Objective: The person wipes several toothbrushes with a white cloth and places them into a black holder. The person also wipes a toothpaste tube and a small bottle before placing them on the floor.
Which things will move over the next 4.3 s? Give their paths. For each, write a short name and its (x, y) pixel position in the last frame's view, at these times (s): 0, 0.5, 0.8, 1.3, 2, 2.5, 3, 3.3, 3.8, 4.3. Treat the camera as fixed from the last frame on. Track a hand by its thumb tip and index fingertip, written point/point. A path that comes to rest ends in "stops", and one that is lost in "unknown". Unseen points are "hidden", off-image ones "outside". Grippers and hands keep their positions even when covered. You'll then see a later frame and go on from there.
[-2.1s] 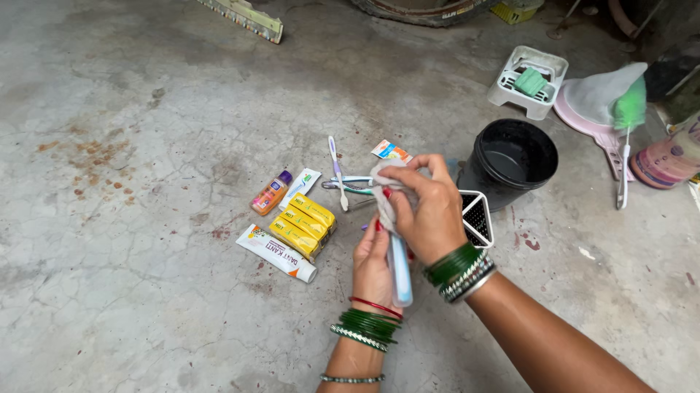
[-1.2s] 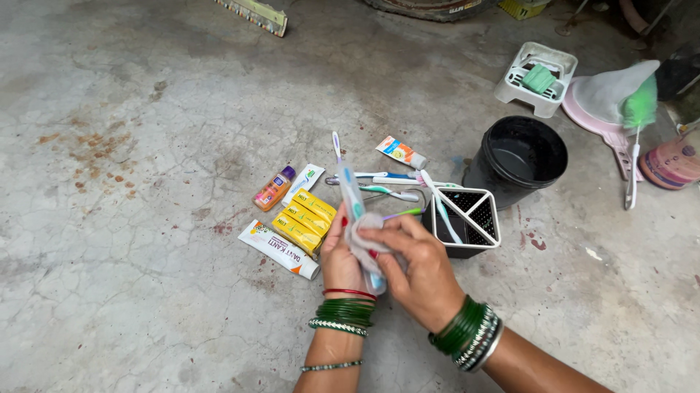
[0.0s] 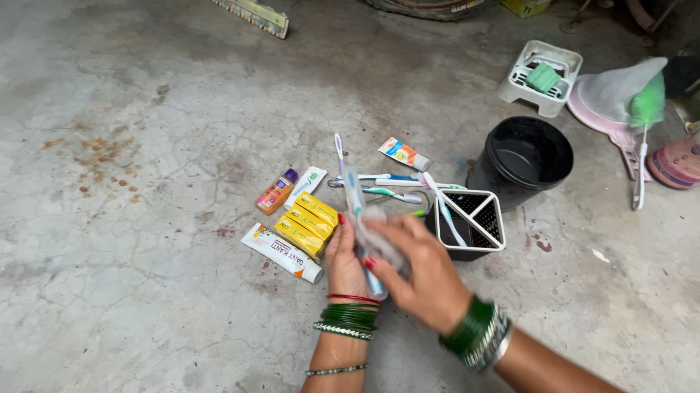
white cloth: (380, 240) (366, 199) (371, 267) (366, 239) (354, 255) (354, 218) (362, 194) (389, 264) (348, 204) (373, 202)
clear toothbrush case with blue brush: (363, 233) (363, 237) (354, 243) (372, 255) (355, 251) (364, 251) (379, 251) (362, 245) (369, 248) (382, 250)
left hand: (342, 219)/(362, 213) (340, 217)/(357, 207) (339, 222)/(335, 195) (355, 235)/(355, 208) (337, 231)/(343, 212) (353, 236)/(354, 210) (361, 224)/(367, 205) (342, 220)/(356, 210) (347, 225)/(357, 214) (367, 228)/(372, 209)
right hand: (379, 260)/(370, 224) (368, 209)/(360, 185) (382, 278)/(366, 248) (386, 253)/(369, 232) (372, 274)/(355, 252) (367, 226)/(354, 204) (380, 198)/(369, 176) (385, 269)/(377, 245) (366, 215)/(357, 192) (380, 205)/(373, 186)

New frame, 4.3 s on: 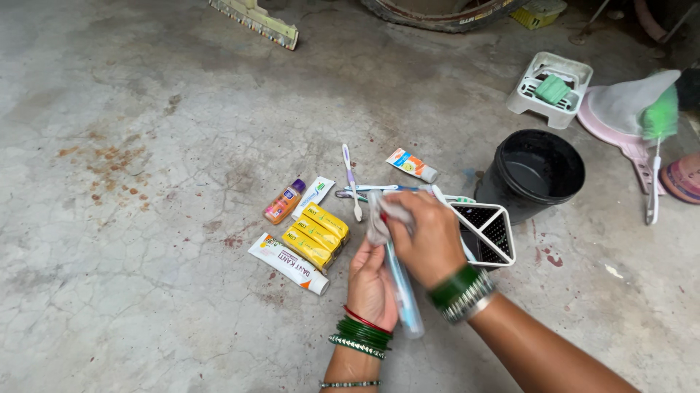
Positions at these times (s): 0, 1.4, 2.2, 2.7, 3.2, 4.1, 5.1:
white cloth: (387, 216) (369, 215) (388, 251) (385, 226) (502, 280) (554, 235) (537, 233)
clear toothbrush case with blue brush: (395, 264) (381, 273) (372, 264) (387, 265) (405, 224) (452, 226) (460, 235)
left hand: (380, 241)/(386, 222) (363, 240)/(370, 221) (355, 239)/(364, 220) (374, 233)/(381, 216) (393, 199)/(378, 175) (468, 212)/(438, 195) (404, 230)/(406, 196)
right hand: (394, 220)/(387, 200) (380, 222)/(371, 200) (384, 260)/(382, 245) (393, 234)/(395, 218) (496, 247)/(490, 250) (574, 192)/(561, 200) (538, 206)/(541, 209)

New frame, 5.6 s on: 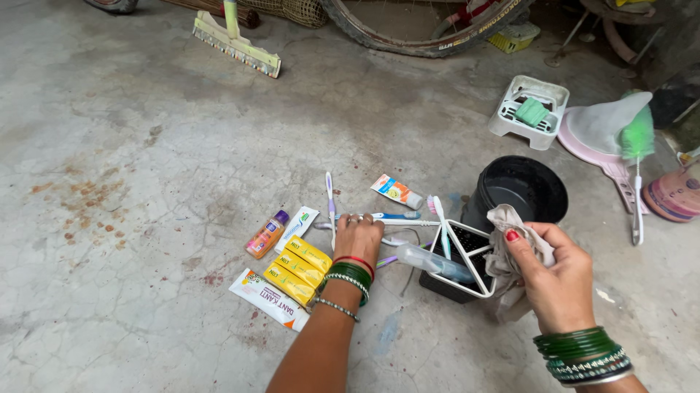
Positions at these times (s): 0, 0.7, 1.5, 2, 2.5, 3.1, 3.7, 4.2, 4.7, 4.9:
white cloth: (511, 257) (515, 255) (524, 290) (560, 300) (608, 319) (551, 289) (539, 307) (543, 308) (535, 301) (547, 307)
white, teal and purple toothbrush: (366, 234) (368, 226) (445, 289) (460, 284) (404, 253) (399, 278) (412, 306) (424, 310) stops
metal U-shaped tongue cleaner: (402, 235) (395, 226) (495, 222) (528, 222) (571, 245) (516, 250) (493, 280) (517, 262) (510, 266) (510, 271)
left hand: (370, 233)/(376, 231) (360, 227)/(369, 219) (438, 254)/(450, 236) (445, 259)/(457, 238) (401, 242)/(406, 225) (407, 264)/(410, 256) (424, 305)/(417, 274) (459, 284)/(413, 266) (451, 285)/(431, 268) (473, 295)/(426, 266)
right hand: (512, 238)/(513, 232) (518, 235)/(520, 232) (514, 252)/(501, 256) (566, 268)/(550, 261) (604, 295)/(590, 293) (535, 289)/(523, 270) (524, 312)/(514, 290) (530, 305)/(522, 287) (530, 302)/(524, 287) (535, 289)/(523, 273)

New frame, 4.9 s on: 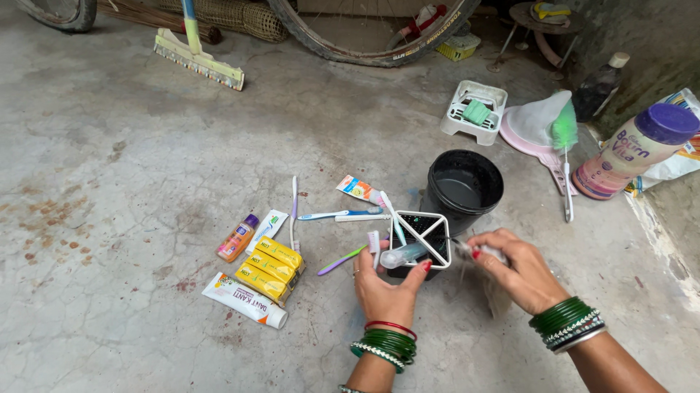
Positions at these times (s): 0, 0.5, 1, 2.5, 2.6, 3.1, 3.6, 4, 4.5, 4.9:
white cloth: (490, 273) (459, 269) (479, 243) (477, 243) (479, 256) (447, 254) (467, 231) (409, 245) (478, 279) (447, 302)
black holder with white dividers: (419, 245) (415, 240) (410, 237) (425, 251) (425, 249) (414, 249) (417, 249) (404, 253) (418, 248) (410, 245)
white, teal and purple toothbrush: (375, 262) (372, 257) (365, 271) (387, 280) (385, 279) (361, 287) (364, 293) (364, 291) (370, 289) (350, 250)
metal U-shaped tongue cleaner: (460, 247) (442, 257) (463, 236) (420, 226) (416, 239) (402, 220) (412, 191) (379, 217) (383, 203) (383, 203)
left hand: (427, 266)/(386, 246) (410, 261)/(379, 239) (422, 283)/(377, 271) (444, 278)/(381, 240) (443, 280)/(388, 239) (410, 276)/(380, 268) (415, 283)/(381, 273) (401, 278)/(384, 266) (404, 265)/(385, 260) (373, 239)/(364, 222)
right hand: (479, 258)/(470, 247) (435, 270)/(447, 253) (466, 248)/(465, 232) (463, 227)/(461, 221) (456, 234)/(454, 221) (441, 241)/(442, 229) (457, 209)/(451, 204) (400, 241)/(400, 223) (461, 245)/(465, 237) (429, 269)/(432, 277)

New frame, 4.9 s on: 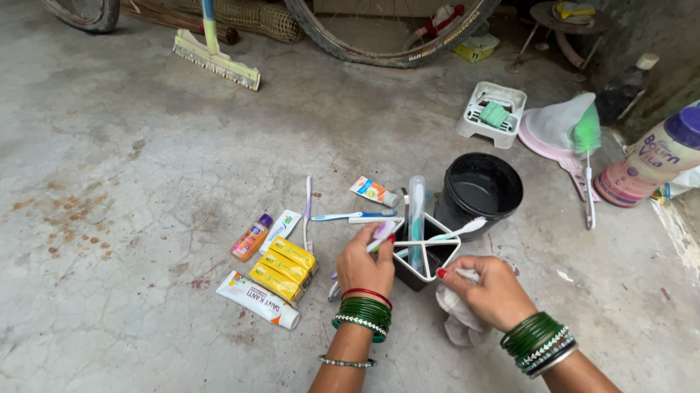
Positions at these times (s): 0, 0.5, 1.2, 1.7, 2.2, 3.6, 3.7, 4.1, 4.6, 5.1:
white cloth: (462, 310) (480, 290) (491, 270) (465, 263) (390, 291) (305, 327) (301, 297) (297, 319) (305, 310) (344, 304)
white, teal and purple toothbrush: (364, 254) (382, 207) (381, 195) (436, 253) (361, 279) (301, 290) (306, 281) (299, 288) (311, 286) (345, 290)
left hand: (388, 244)/(379, 226) (408, 215)/(403, 193) (391, 191)/(402, 193) (428, 243)/(433, 230) (346, 259)/(347, 259) (287, 303)/(300, 308) (297, 304)/(309, 312) (284, 306)/(307, 312) (303, 307)/(320, 309) (341, 311)/(347, 298)
right hand: (444, 275)/(446, 284) (471, 256)/(468, 258) (510, 248)/(505, 231) (464, 274)/(463, 245) (385, 303)/(383, 276) (303, 321)/(293, 300) (310, 296)/(303, 280) (306, 329)/(288, 314) (315, 312)/(296, 299) (348, 304)/(340, 273)

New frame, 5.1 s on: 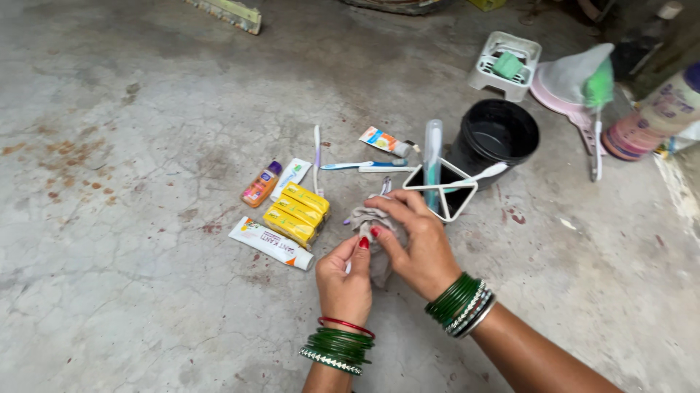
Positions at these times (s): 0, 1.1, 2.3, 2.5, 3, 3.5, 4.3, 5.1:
white cloth: (374, 231) (393, 247) (435, 231) (452, 225) (463, 230) (459, 235) (452, 231) (476, 226)
white, teal and purple toothbrush: (369, 224) (385, 231) (448, 229) (447, 228) (452, 236) (447, 241) (460, 228) (459, 238)
left hand: (367, 242)/(371, 233) (377, 245)/(392, 241) (431, 249)/(431, 228) (433, 247)/(435, 231) (442, 250)/(444, 234) (436, 258)/(439, 240) (440, 258)/(429, 227) (442, 264)/(431, 228)
right hand: (377, 232)/(370, 202) (399, 227)/(384, 206) (439, 253)/(429, 237) (469, 222)/(454, 203) (480, 219)/(474, 201) (475, 227)/(465, 211) (458, 253)/(448, 238) (492, 215)/(484, 200)

